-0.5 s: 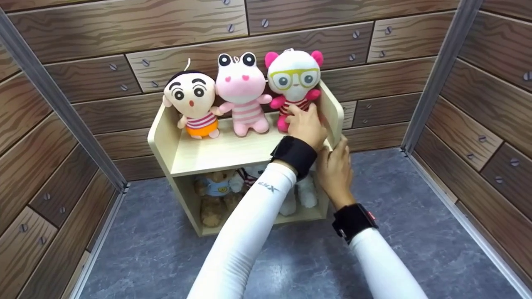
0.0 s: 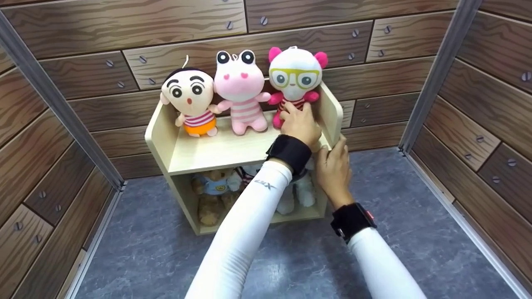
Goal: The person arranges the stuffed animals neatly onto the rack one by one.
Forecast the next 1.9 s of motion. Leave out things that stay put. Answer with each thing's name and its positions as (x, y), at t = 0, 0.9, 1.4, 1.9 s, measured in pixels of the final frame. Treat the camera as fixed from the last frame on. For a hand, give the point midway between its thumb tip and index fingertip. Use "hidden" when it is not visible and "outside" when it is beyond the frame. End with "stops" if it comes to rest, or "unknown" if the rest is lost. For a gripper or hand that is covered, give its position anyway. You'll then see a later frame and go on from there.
left hand: (316, 121) (213, 120) (211, 121) (210, 117)

